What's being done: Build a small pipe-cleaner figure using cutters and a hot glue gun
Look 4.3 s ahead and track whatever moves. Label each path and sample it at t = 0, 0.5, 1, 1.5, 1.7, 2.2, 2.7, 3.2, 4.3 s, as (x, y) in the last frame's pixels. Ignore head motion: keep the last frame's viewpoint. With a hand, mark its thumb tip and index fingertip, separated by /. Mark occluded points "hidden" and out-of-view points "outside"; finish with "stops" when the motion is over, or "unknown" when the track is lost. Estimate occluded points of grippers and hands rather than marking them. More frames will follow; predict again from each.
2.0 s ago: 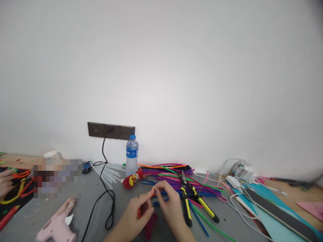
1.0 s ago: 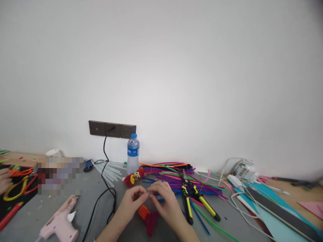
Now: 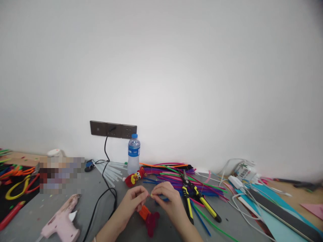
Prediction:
tiny yellow pipe-cleaner piece: (151, 196) (151, 196) (151, 201) (150, 206) (150, 206) (150, 206) (150, 206) (150, 206) hidden
left hand: (150, 190)/(146, 199) (148, 188)/(146, 194) (147, 187)/(145, 194) (145, 186)/(143, 192) (144, 185)/(143, 191) (145, 186)/(143, 192) (143, 183)/(141, 189) (142, 184)/(141, 190) (148, 190)/(145, 193)
right hand: (151, 194)/(152, 197) (152, 195)/(152, 198) (154, 191)/(154, 196) (152, 198)/(150, 200) (158, 188)/(153, 189) (162, 190)/(155, 182) (164, 179)/(159, 179) (160, 179)/(158, 178) (148, 192)/(148, 193)

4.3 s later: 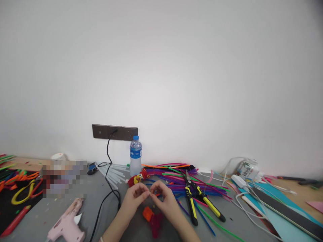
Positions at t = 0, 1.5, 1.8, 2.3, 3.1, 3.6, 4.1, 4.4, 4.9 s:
tiny yellow pipe-cleaner piece: hidden hidden hidden (152, 202) (150, 195) (151, 196) (152, 197) (152, 198) hidden
left hand: (151, 192)/(148, 194) (153, 197)/(149, 202) (153, 200)/(150, 205) (152, 199)/(149, 205) (151, 191)/(148, 198) (154, 196)/(148, 203) stops
right hand: (151, 194)/(151, 195) (151, 200)/(154, 197) (151, 203)/(154, 201) (150, 203)/(155, 202) (150, 194)/(153, 198) (150, 199)/(151, 199) (151, 197)/(152, 197) (151, 198)/(151, 198) (150, 199)/(150, 200)

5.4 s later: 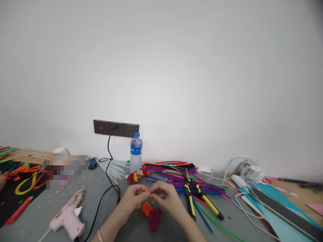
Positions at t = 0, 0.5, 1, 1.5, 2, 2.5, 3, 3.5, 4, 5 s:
orange and magenta pipe-cleaner figure: (152, 214) (152, 214) (152, 214) (152, 214) (152, 214) (152, 208) (145, 177) (144, 177) (149, 182) (149, 193)
tiny yellow pipe-cleaner piece: hidden hidden (153, 189) (153, 195) (154, 201) stops
left hand: (153, 191)/(147, 197) (151, 191)/(145, 196) (150, 188)/(147, 192) (150, 198)/(149, 197) (146, 216)/(151, 207) (147, 211)/(149, 204) (143, 181)/(143, 186) (142, 180)/(141, 187) (145, 183)/(145, 188) (147, 186)/(143, 194)
right hand: (149, 195)/(149, 195) (148, 194)/(147, 195) (154, 188)/(153, 191) (156, 193)/(156, 197) (156, 200)/(154, 202) (159, 198)/(156, 201) (159, 190)/(156, 193) (159, 190)/(156, 193) (162, 181)/(159, 182) (157, 184)/(156, 182)

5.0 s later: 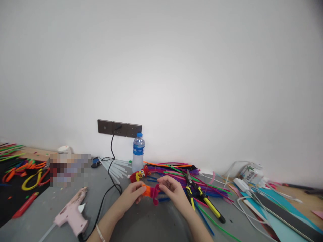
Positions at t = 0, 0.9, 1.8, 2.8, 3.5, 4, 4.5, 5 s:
orange and magenta pipe-cleaner figure: (151, 192) (150, 192) hidden (146, 178) (145, 173) stops
pink hot glue gun: (72, 212) (72, 212) (72, 212) (165, 173) (165, 178) stops
right hand: (159, 184)/(158, 183) (158, 187)/(158, 185) (117, 209)/(112, 205) (157, 178)/(152, 185) (166, 181)/(156, 183) (163, 182)/(155, 186) (163, 182)/(156, 188) (164, 181)/(158, 188)

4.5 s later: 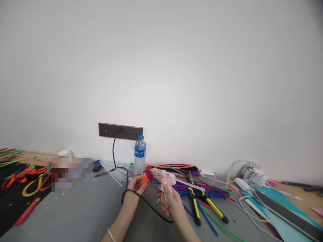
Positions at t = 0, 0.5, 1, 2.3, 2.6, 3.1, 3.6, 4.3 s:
pink hot glue gun: (166, 180) (168, 180) (166, 180) (166, 180) (166, 180) (172, 179) (166, 180) (166, 180)
right hand: (166, 183)/(158, 190) (167, 182)/(161, 190) (166, 183)/(160, 192) (165, 185)/(161, 192) (164, 184)/(160, 188) (169, 184)/(166, 194) (164, 185)/(160, 190) (164, 185)/(161, 194)

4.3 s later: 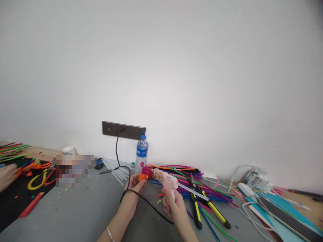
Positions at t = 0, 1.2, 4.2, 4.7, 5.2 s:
orange and magenta pipe-cleaner figure: (145, 173) (146, 172) (153, 180) (150, 174) (151, 176)
pink hot glue gun: (167, 182) (169, 183) (83, 206) (89, 207) (89, 207)
left hand: (147, 180)/(141, 176) (146, 179)/(142, 175) (153, 185)/(150, 182) (150, 180)/(146, 176) (151, 182)/(147, 178)
right hand: (165, 186)/(162, 195) (165, 189)/(162, 193) (114, 183)/(108, 183) (168, 200)/(162, 198) (163, 202)/(159, 201)

